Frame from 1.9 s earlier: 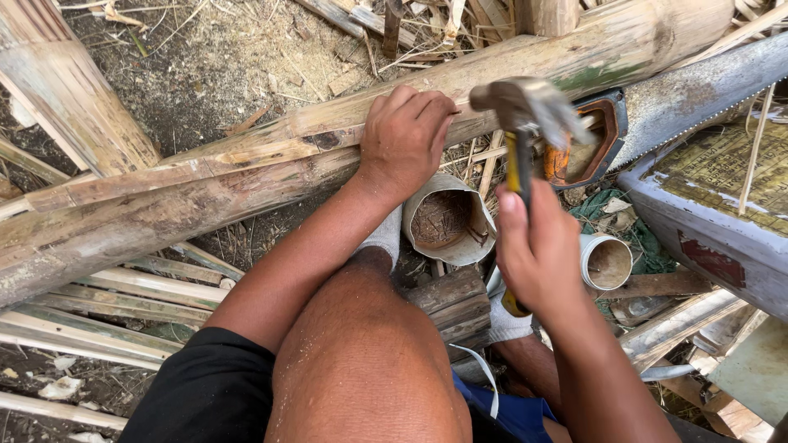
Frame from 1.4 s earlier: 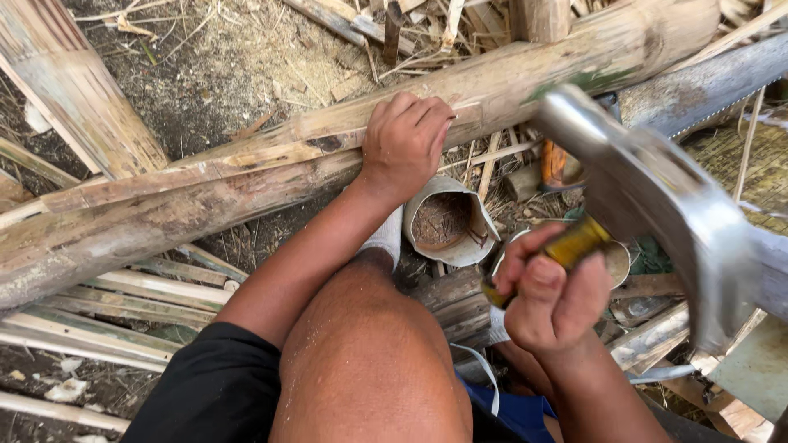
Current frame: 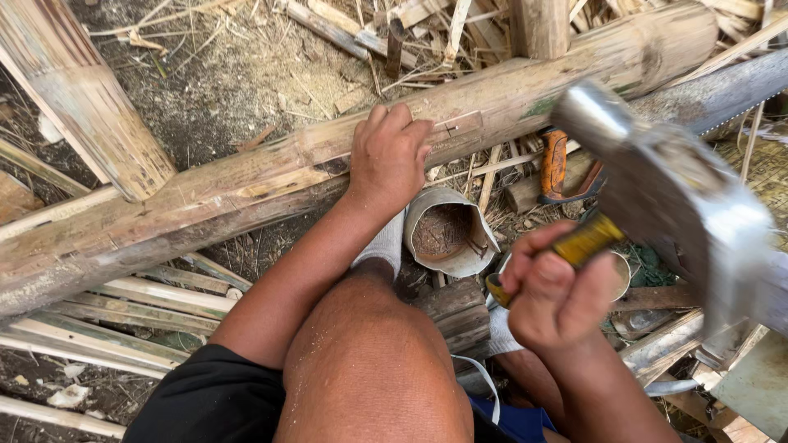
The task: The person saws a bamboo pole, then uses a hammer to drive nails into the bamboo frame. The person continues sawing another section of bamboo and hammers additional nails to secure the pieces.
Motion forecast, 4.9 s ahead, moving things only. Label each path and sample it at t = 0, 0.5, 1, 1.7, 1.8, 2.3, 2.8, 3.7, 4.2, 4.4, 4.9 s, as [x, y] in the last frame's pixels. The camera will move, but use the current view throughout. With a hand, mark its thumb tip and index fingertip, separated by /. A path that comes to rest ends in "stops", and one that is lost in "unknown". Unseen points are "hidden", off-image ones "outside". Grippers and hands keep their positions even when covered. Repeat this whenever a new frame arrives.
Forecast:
claw hammer with yellow and black handle: [616, 221] [496, 168] [517, 159] [524, 163] [522, 160] [527, 186] [410, 208] [410, 202] [433, 238] [408, 210] [490, 275]
thin bamboo strip: [268, 183] [260, 190] [319, 154] [319, 154] [319, 154] [287, 176] [267, 192] [296, 179] [300, 181] [293, 187] [301, 183]
left hand: [429, 150]/[428, 129] [423, 148]/[428, 131] [484, 189]/[479, 188] [453, 254]/[457, 254] [463, 224]/[478, 218] [326, 147]/[331, 126] [325, 158]/[323, 133] [350, 171]/[348, 161] [350, 170]/[348, 167] [348, 171]/[346, 167] [350, 177]/[348, 171]
right hand: [536, 245]/[528, 229] [491, 204]/[499, 208] [508, 186]/[521, 194] [513, 189]/[528, 197] [513, 188]/[527, 197] [501, 212]/[506, 212] [408, 235]/[428, 236] [410, 230]/[428, 231] [408, 276]/[413, 264] [405, 256]/[410, 249] [435, 314]/[433, 290]

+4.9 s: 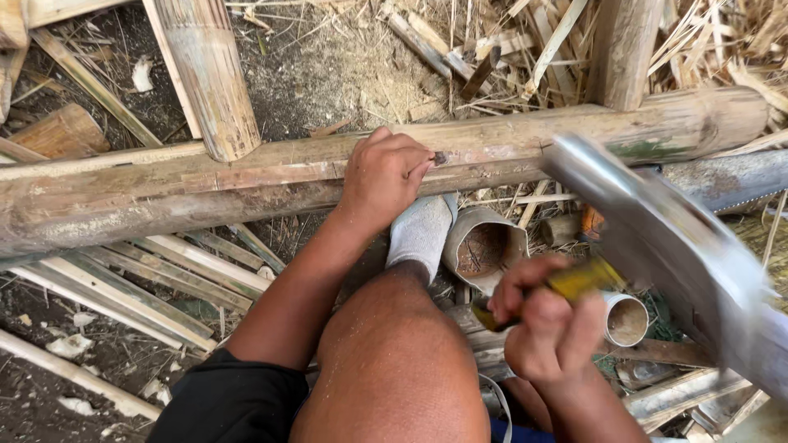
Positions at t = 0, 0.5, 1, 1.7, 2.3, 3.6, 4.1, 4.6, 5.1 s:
claw hammer with yellow and black handle: [603, 268] [493, 193] [534, 207] [537, 206] [546, 201] [535, 198] [533, 197] [571, 238] [520, 219]
thin bamboo strip: [388, 164] [387, 165] [479, 155] [560, 151] [560, 151] [539, 148] [541, 144] [544, 146] [537, 153]
left hand: [428, 169]/[428, 162] [420, 170]/[416, 141] [434, 175]/[444, 151] [489, 266]/[484, 264] [476, 257]/[473, 253] [474, 150]/[476, 139] [483, 157]/[484, 147] [483, 163]/[480, 154] [475, 169]/[473, 164]
right hand: [546, 296]/[530, 278] [487, 220]/[502, 234] [523, 234]/[529, 244] [531, 230]/[546, 238] [540, 223]/[554, 231] [526, 223]/[541, 235] [525, 222]/[538, 234] [550, 270]/[538, 270] [506, 240]/[514, 244]

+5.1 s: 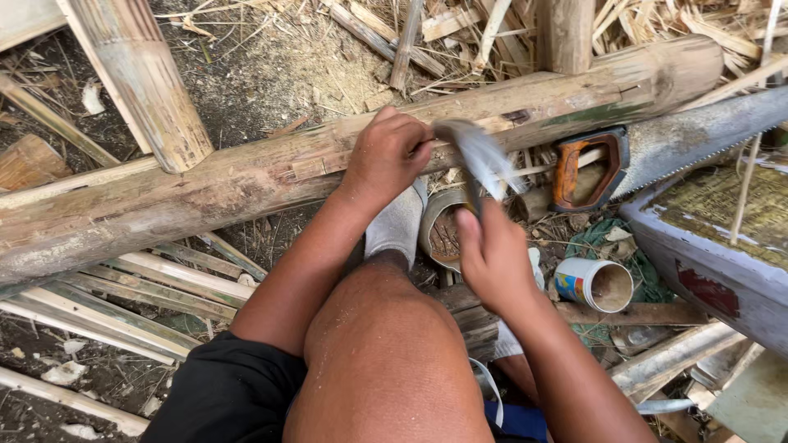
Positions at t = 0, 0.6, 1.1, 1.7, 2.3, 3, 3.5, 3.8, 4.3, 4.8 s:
claw hammer with yellow and black handle: [474, 191] [570, 239] [515, 176] [526, 165] [531, 156] [539, 157] [538, 153] [481, 192] [431, 203] [416, 217]
thin bamboo strip: [490, 124] [492, 128] [512, 119] [544, 109] [544, 109] [530, 110] [526, 107] [518, 112] [483, 140] [482, 96]
left hand: [428, 147]/[425, 142] [430, 144]/[430, 138] [453, 141]/[453, 134] [470, 240]/[472, 237] [470, 219]/[479, 212] [373, 145]/[377, 136] [377, 151]/[379, 140] [374, 153]/[375, 140] [343, 162]/[343, 152] [348, 167]/[346, 155]
right hand: [461, 212]/[473, 217] [524, 272]/[511, 257] [504, 201]/[512, 207] [517, 187]/[532, 193] [521, 183]/[536, 190] [522, 180]/[541, 197] [523, 175]/[540, 189] [469, 234]/[461, 231] [424, 232]/[429, 244] [405, 253]/[408, 252]

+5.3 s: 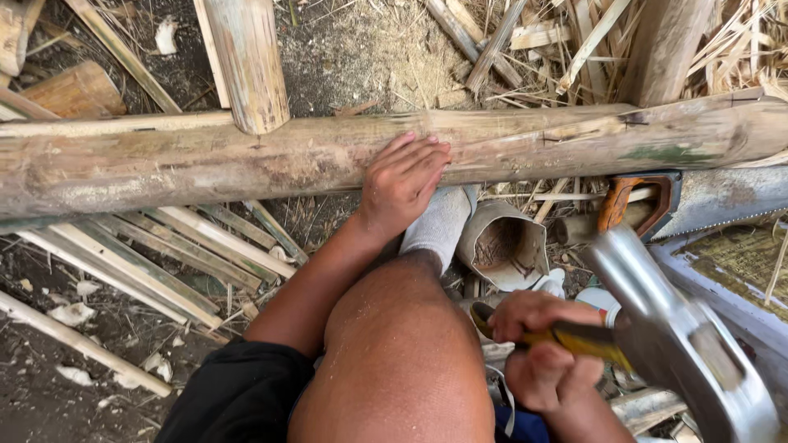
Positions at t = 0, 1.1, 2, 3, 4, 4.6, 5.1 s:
claw hammer with yellow and black handle: [609, 345] [552, 207] [640, 128] [566, 47] [411, 12] outside outside
thin bamboo strip: [591, 127] [565, 122] [462, 115] [474, 102] [457, 102] stops
left hand: [440, 168]/[446, 158] [398, 166]/[413, 158] [541, 110]/[552, 86] [466, 73]/[460, 31] [442, 93]/[434, 103] stops
right hand: [540, 329]/[536, 317] [542, 227]/[541, 241] [633, 148]/[625, 174] [573, 75]/[584, 64] [440, 31]/[437, 30] outside/[427, 17] outside/[416, 6]

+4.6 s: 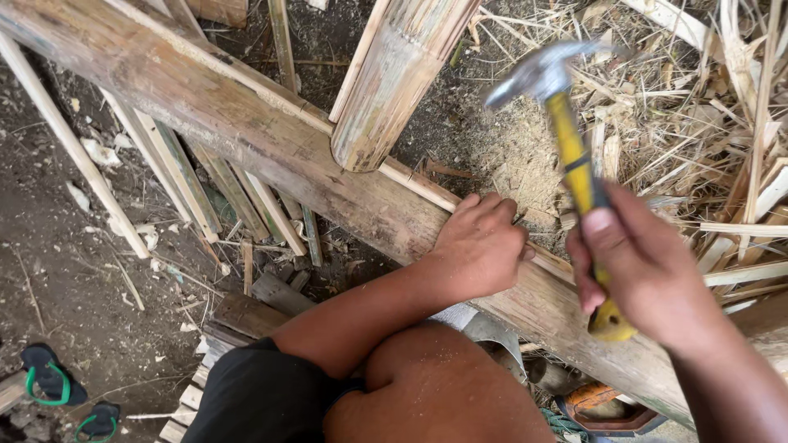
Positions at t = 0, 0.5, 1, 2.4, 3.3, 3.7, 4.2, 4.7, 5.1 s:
claw hammer with yellow and black handle: [573, 154] [582, 145] [565, 142] [501, 175] [524, 172] [525, 153] [509, 166] [597, 135] [567, 134]
thin bamboo strip: [536, 255] [533, 256] [528, 257] [526, 253] [524, 255] [525, 258] [523, 256] [518, 261] [514, 256]
right hand: [593, 213]/[572, 206] [582, 198]/[568, 200] [570, 193]/[543, 186] [516, 237]/[532, 228] [538, 234]/[549, 220] [538, 191]/[520, 211] [531, 204]/[528, 238] [598, 181]/[570, 227] [576, 180]/[542, 205]

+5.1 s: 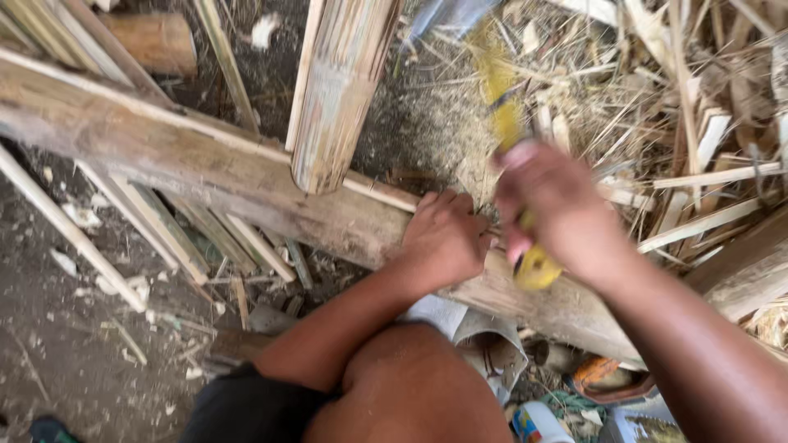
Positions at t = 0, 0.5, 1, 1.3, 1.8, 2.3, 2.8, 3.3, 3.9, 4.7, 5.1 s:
claw hammer with yellow and black handle: [502, 108] [594, 53] [694, 169] [604, 228] [673, 192] [765, 245] outside [684, 213] [563, 203] [753, 371] [749, 354]
thin bamboo strip: [490, 234] [487, 217] [498, 244] [491, 249] [493, 254] [492, 244] [495, 247] [499, 248] [493, 253] stops
left hand: [489, 232]/[484, 225] [484, 232]/[484, 227] [527, 280]/[554, 251] [564, 287]/[560, 277] [559, 290]/[564, 277] [554, 287]/[558, 272] [553, 283]/[565, 270] [564, 283]/[560, 276] [559, 292]/[547, 284] [569, 365]/[593, 284] [549, 363]/[590, 288]
right hand: [518, 149]/[497, 179] [554, 124]/[529, 147] [689, 210]/[667, 232] [618, 270]/[600, 290] [692, 246]/[658, 265] [760, 204]/[706, 218] outside/[759, 211] [612, 265]/[607, 273] [577, 237]/[568, 267] [762, 415]/[724, 418] [747, 409]/[729, 421]

